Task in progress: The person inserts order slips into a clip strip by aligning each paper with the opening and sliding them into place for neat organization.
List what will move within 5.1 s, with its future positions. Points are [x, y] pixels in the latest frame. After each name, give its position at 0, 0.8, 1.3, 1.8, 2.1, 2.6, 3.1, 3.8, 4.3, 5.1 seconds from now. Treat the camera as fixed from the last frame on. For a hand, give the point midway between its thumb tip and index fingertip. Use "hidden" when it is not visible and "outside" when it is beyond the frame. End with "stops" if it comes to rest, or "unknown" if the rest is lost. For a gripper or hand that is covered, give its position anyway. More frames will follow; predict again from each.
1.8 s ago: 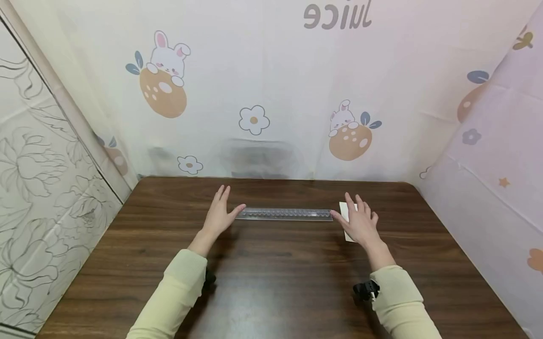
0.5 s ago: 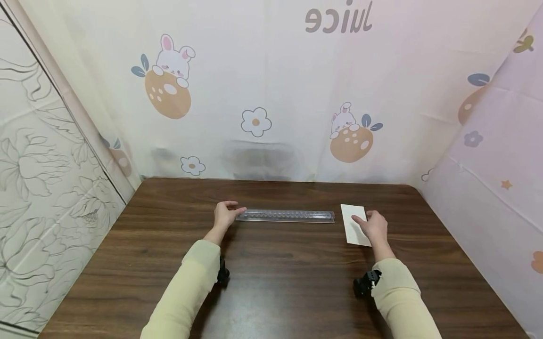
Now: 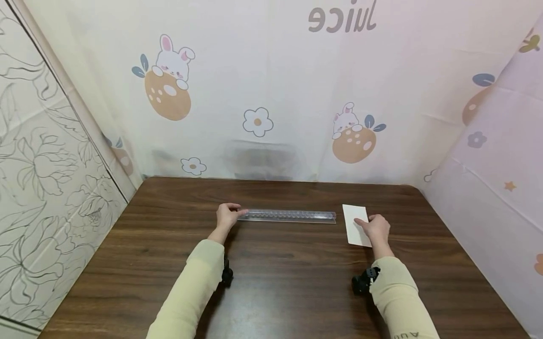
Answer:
white paper order slip: [357, 225] [358, 226] [358, 227] [359, 228] [358, 229] [356, 227] [353, 231] [353, 234] [348, 237] [340, 236]
right hand: [373, 221] [374, 227] [374, 226] [377, 226] [378, 227] [376, 227] [373, 229] [372, 231] [368, 234] [358, 235]

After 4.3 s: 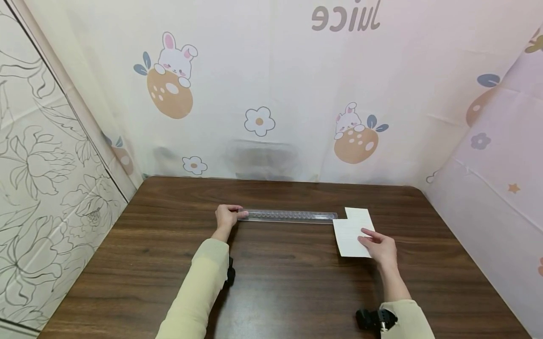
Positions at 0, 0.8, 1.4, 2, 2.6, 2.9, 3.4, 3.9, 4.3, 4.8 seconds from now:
white paper order slip: [350, 237] [342, 236] [337, 235] [333, 232] [328, 235] [325, 235] [321, 234] [316, 234] [311, 234] [308, 234]
right hand: [370, 235] [360, 235] [355, 233] [351, 232] [346, 231] [342, 230] [339, 231] [333, 230] [329, 230] [326, 230]

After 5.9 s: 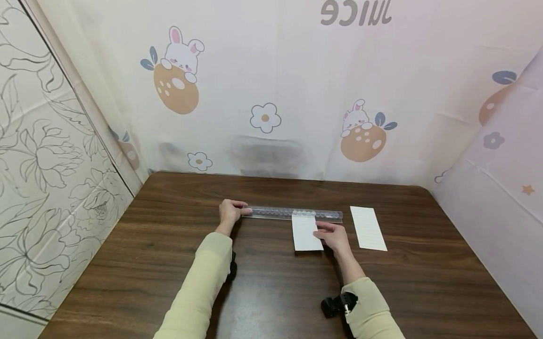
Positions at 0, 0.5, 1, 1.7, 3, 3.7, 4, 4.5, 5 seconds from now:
white paper order slip: [306, 231] [302, 231] [298, 231] [293, 231] [278, 231] [273, 230] [271, 231] [268, 230] [264, 230]
right hand: [324, 230] [320, 230] [316, 229] [310, 229] [295, 228] [290, 227] [288, 227] [285, 227] [281, 227]

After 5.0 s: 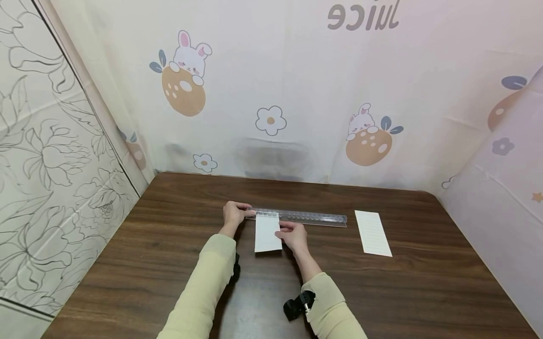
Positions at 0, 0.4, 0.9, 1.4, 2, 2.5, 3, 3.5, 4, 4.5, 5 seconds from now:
right hand: [285, 229] [283, 229] [281, 229] [278, 228] [277, 228] [277, 228] [283, 228] [298, 225] [322, 217] [351, 212] [371, 218]

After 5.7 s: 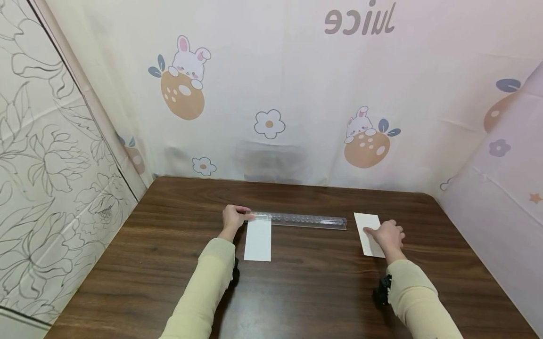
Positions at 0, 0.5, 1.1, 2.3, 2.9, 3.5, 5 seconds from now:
white paper order slip: [372, 234] [371, 234] [372, 235] [371, 234] [370, 240] [366, 243] [351, 241]
right hand: [389, 230] [387, 233] [390, 233] [394, 233] [392, 239] [387, 242] [369, 240]

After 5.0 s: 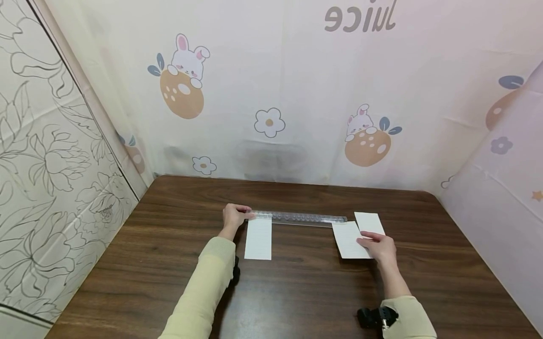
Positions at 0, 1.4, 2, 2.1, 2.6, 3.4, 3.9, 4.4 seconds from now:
white paper order slip: [351, 240] [340, 239] [335, 239] [335, 239] [331, 240] [324, 239] [320, 239] [317, 238]
right hand: [370, 238] [358, 240] [353, 240] [353, 240] [349, 240] [342, 239] [338, 239] [335, 238]

